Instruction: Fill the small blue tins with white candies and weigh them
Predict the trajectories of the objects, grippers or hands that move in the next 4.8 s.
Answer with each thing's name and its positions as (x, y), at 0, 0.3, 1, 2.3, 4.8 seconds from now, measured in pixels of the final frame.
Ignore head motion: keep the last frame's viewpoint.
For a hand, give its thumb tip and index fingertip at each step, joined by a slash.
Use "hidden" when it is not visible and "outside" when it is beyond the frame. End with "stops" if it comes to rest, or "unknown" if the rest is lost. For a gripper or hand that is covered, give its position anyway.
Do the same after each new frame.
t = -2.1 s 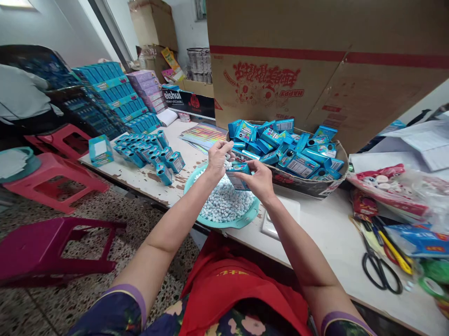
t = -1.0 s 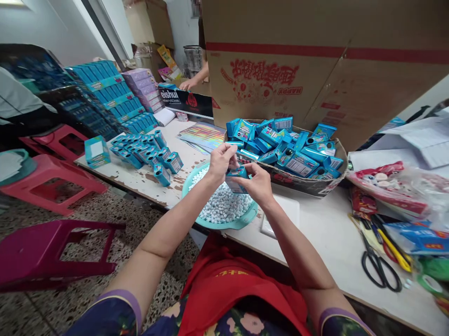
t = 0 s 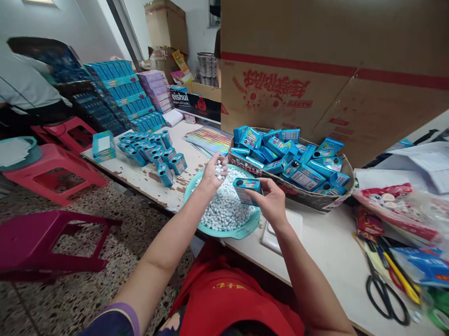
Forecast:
small blue candy tin: (248, 190) (238, 184) (272, 202) (290, 217) (166, 165)
left hand: (225, 149)/(224, 162) (234, 146)/(230, 159) (231, 186)/(230, 185) (230, 190)/(230, 189) (173, 168)/(142, 162)
right hand: (245, 189)/(253, 182) (233, 183)/(241, 177) (276, 204)/(284, 195) (329, 249)/(336, 247) unknown

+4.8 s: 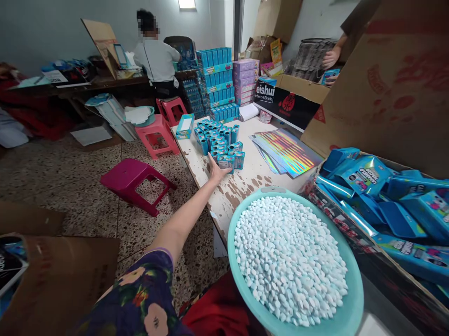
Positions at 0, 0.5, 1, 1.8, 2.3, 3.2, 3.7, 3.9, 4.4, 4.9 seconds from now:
small blue candy tin: hidden hidden hidden hidden hidden (389, 327) (342, 271) (348, 274) (343, 274) (349, 273)
left hand: (231, 168)/(208, 151) (234, 161)/(211, 151) (265, 238)/(261, 207) (278, 254)/(279, 221) (291, 253)/(280, 216) (327, 214)/(313, 217) (366, 203)/(345, 209) (388, 213)/(352, 211) (401, 223)/(365, 212) (394, 223)/(377, 219)

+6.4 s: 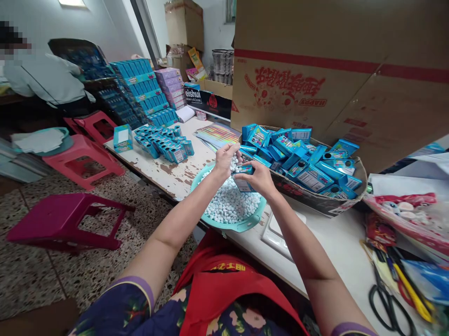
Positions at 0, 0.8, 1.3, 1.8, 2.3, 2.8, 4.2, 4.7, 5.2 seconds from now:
small blue candy tin: (245, 177) (244, 178) (246, 177) (256, 178) (250, 181) (243, 178) (295, 212) (301, 212) (301, 212)
small blue candy tin: hidden hidden hidden hidden hidden hidden hidden (299, 155) (353, 159)
left hand: (241, 142)/(235, 150) (248, 144)/(242, 152) (248, 142)/(243, 150) (242, 184)/(239, 183) (235, 151)/(233, 159) (239, 140)/(239, 155) (241, 184)/(238, 183) (233, 166)/(233, 169) (226, 164)/(228, 166)
right hand: (233, 175)/(240, 167) (234, 175)/(241, 167) (238, 177)/(244, 167) (251, 176)/(256, 168) (243, 180)/(249, 172) (235, 176)/(241, 169) (295, 211)/(302, 205) (285, 155)/(299, 157) (371, 160)/(374, 156)

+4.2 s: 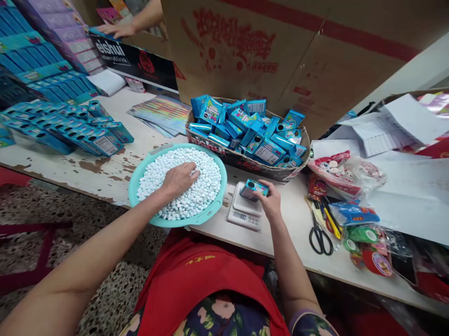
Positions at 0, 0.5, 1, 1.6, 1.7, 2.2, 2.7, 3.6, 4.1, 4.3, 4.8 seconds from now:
small blue candy tin: hidden (255, 130) (300, 129) (291, 229) (291, 232) (301, 217) (200, 165) (197, 163) (215, 167) (222, 168) (221, 170)
left hand: (197, 171)/(195, 170) (182, 151)/(183, 155) (172, 150)/(175, 153) (171, 150)/(173, 153) (174, 153)/(174, 155) (170, 151)/(171, 155) (172, 117)/(171, 131) (184, 117)/(179, 132) (180, 127)/(182, 137) (203, 159)/(203, 158) (191, 152)/(186, 163)
right hand: (255, 189)/(261, 180) (241, 131)/(255, 131) (314, 128)/(316, 124) (284, 230)/(295, 224) (288, 232)/(300, 230) (301, 216)/(307, 208) (189, 166)/(198, 155) (185, 164)/(194, 151) (205, 169)/(214, 154) (215, 171)/(224, 157) (213, 170)/(222, 157)

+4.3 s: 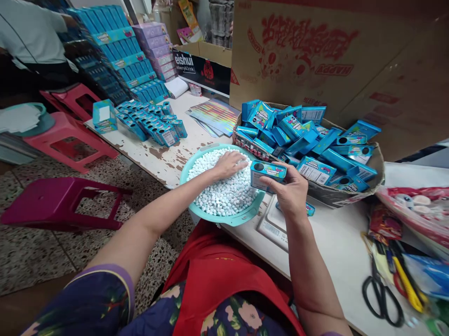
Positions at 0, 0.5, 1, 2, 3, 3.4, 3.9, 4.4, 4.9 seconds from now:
small blue candy tin: (267, 175) (266, 177) (240, 168) (245, 163) (264, 169) (266, 173) (240, 168) stops
left hand: (246, 162)/(245, 161) (236, 153)/(230, 163) (236, 130)/(230, 131) (243, 116)/(234, 130) (240, 168)/(235, 166) (238, 161)/(232, 167) (229, 120)/(225, 137) (238, 112)/(229, 136) (235, 111)/(228, 135)
right hand: (261, 176)/(272, 164) (259, 175)/(269, 164) (230, 167)/(240, 157) (233, 163)/(243, 151) (259, 167)/(269, 157) (260, 169)/(270, 159) (228, 165)/(238, 157) (227, 167)/(237, 155) (229, 163)/(237, 153)

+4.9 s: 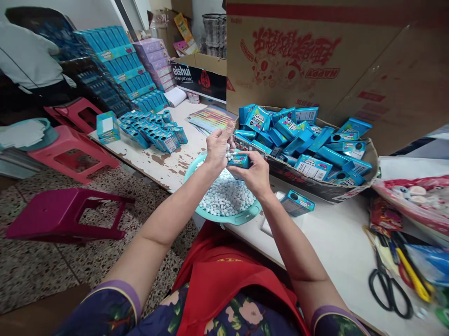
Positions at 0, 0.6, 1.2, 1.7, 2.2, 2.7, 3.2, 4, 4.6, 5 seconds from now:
small blue candy tin: (298, 203) (298, 203) (298, 203) (298, 203) (302, 193) (283, 185) (308, 206) (298, 207) stops
small blue candy tin: (238, 165) (247, 167) (324, 192) (350, 237) stops
left hand: (233, 116)/(227, 138) (213, 138)/(215, 150) (214, 141)/(214, 153) (222, 140)/(216, 155) (246, 139)/(246, 158) (278, 140)/(270, 159) (234, 168)/(230, 161) (217, 170)/(215, 170) (241, 172)/(240, 174) (255, 183)/(254, 176)
right hand: (230, 164)/(237, 154) (239, 166)/(247, 154) (324, 195)/(345, 185) (343, 235)/(379, 241) (286, 195)/(295, 186) (269, 188)/(277, 177) (306, 208)/(315, 202) (343, 249)/(356, 247) (333, 248)/(339, 245) (300, 214)/(311, 206)

